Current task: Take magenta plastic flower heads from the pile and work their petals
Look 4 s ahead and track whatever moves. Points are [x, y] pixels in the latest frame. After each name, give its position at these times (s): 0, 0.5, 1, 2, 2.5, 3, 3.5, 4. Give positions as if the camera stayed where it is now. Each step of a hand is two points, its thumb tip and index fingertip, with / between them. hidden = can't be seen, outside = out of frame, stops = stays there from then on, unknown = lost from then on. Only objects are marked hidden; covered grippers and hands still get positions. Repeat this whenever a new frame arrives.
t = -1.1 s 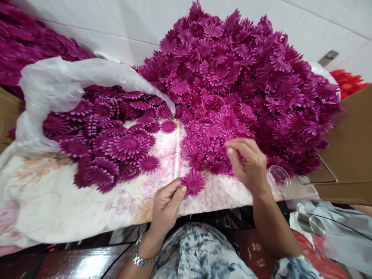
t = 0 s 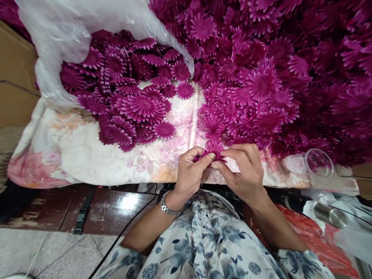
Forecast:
magenta plastic flower head: [213, 150] [211, 155] [210, 154] [211, 146] [208, 149] [214, 153] [214, 156] [214, 160]
left hand: [217, 155]/[208, 163] [208, 153]/[203, 160] [208, 150]/[201, 157] [213, 152]/[210, 144] [205, 158]/[207, 139] [205, 161]/[209, 140] [204, 161]/[209, 145] [212, 164]/[212, 170]
right hand: [216, 163]/[219, 156] [230, 152]/[231, 149] [307, 85]/[326, 64] [222, 148]/[222, 141] [211, 157]/[214, 139] [214, 158]/[214, 154] [215, 158]/[218, 160] [211, 165]/[219, 166]

